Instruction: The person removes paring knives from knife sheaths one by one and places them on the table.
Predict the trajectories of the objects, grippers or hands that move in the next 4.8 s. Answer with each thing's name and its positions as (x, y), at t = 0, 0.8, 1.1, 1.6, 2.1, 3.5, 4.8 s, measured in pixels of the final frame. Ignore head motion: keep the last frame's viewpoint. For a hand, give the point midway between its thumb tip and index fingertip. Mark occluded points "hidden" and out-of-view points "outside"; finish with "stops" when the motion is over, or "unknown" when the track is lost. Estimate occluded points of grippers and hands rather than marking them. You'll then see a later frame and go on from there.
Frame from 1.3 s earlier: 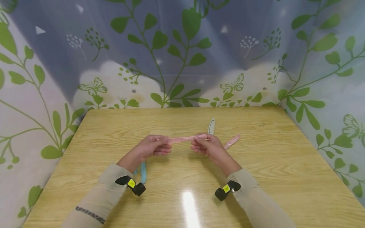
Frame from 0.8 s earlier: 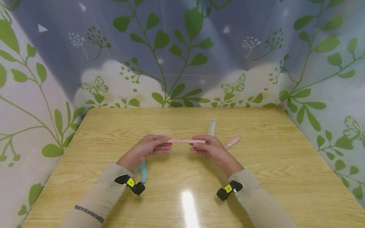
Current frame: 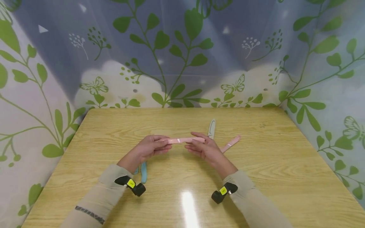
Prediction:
pink-handled paring knife with white blade: (182, 140) (184, 144) (184, 144) (184, 144) (185, 144) (187, 145) (189, 145)
right hand: (191, 135) (191, 140) (191, 141) (191, 141) (193, 141) (195, 141) (197, 142)

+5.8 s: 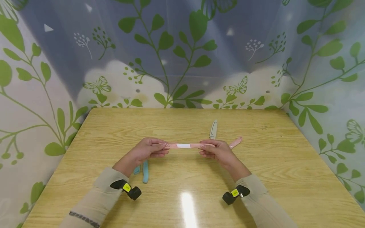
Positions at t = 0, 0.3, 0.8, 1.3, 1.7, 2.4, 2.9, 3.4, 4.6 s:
pink-handled paring knife with white blade: (192, 146) (193, 145) (193, 145) (196, 144) (195, 143) (192, 140) (194, 143) (185, 148) (166, 154)
small pink knife sheath: (168, 146) (168, 146) (165, 145) (160, 143) (158, 144) (154, 146) (155, 146) (156, 146) (153, 155)
left hand: (168, 143) (167, 143) (165, 142) (159, 140) (159, 141) (159, 145) (159, 144) (158, 144) (155, 151)
right hand: (200, 143) (201, 142) (201, 142) (202, 141) (202, 142) (197, 143) (190, 149) (183, 152) (167, 158)

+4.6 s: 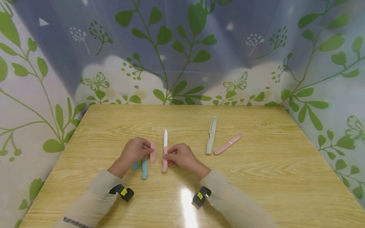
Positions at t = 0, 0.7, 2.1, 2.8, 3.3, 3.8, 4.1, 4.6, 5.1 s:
pink-handled paring knife with white blade: (165, 151) (163, 154) (161, 155) stops
small pink knife sheath: (152, 152) (153, 156) (153, 157) stops
left hand: (154, 148) (153, 154) (154, 152) (155, 150) (155, 148) (162, 139) (167, 136) (175, 134) (181, 133)
right hand: (166, 155) (164, 158) (163, 156) (163, 156) (165, 155) (174, 149) (182, 146) (192, 144) (200, 141)

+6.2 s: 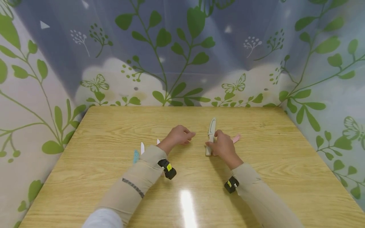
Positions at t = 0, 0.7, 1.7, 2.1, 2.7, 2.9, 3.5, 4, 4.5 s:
cream-handled knife with steel blade: (211, 137) (210, 136) (206, 135) (203, 133) (194, 133) (192, 133) (187, 135) stops
cream knife sheath: (212, 126) (212, 126) (207, 126) (202, 123) (192, 120) (189, 119) (179, 121) (175, 127) (172, 132)
left hand: (193, 134) (195, 135) (195, 135) (195, 131) (192, 126) (190, 125) (185, 123) (179, 123) (170, 125)
right hand: (209, 138) (208, 138) (205, 142) (202, 137) (193, 139) (192, 140) (191, 142) (195, 143) (199, 138)

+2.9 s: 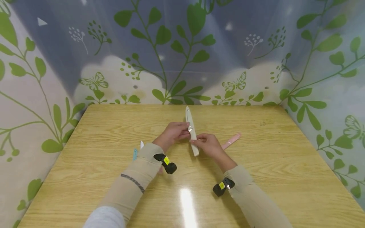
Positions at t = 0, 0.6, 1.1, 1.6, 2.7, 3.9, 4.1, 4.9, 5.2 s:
cream-handled knife with steel blade: (192, 132) (187, 134) (187, 136) (188, 136) (185, 139) (183, 146) (184, 147) (187, 146) (191, 146)
cream knife sheath: (189, 118) (179, 119) (175, 126) (172, 131) (168, 141) (166, 148) (166, 149) (164, 149) (159, 148)
left hand: (190, 124) (185, 121) (178, 121) (170, 124) (162, 137) (160, 147) (160, 147) (158, 147) (154, 146)
right hand: (192, 139) (191, 141) (195, 142) (199, 137) (199, 133) (197, 142) (198, 143) (202, 143) (207, 142)

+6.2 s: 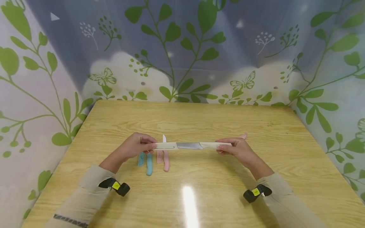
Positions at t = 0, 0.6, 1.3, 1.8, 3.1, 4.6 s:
cream-handled knife with steel blade: (202, 146) (204, 145) (205, 142) (203, 142) (196, 147) (187, 154)
cream knife sheath: (163, 146) (160, 145) (159, 145) (163, 145) (178, 153) (177, 152)
left hand: (158, 143) (156, 142) (156, 141) (160, 138) (177, 141) (177, 141)
right hand: (216, 143) (218, 141) (218, 142) (216, 141) (204, 151) (188, 158)

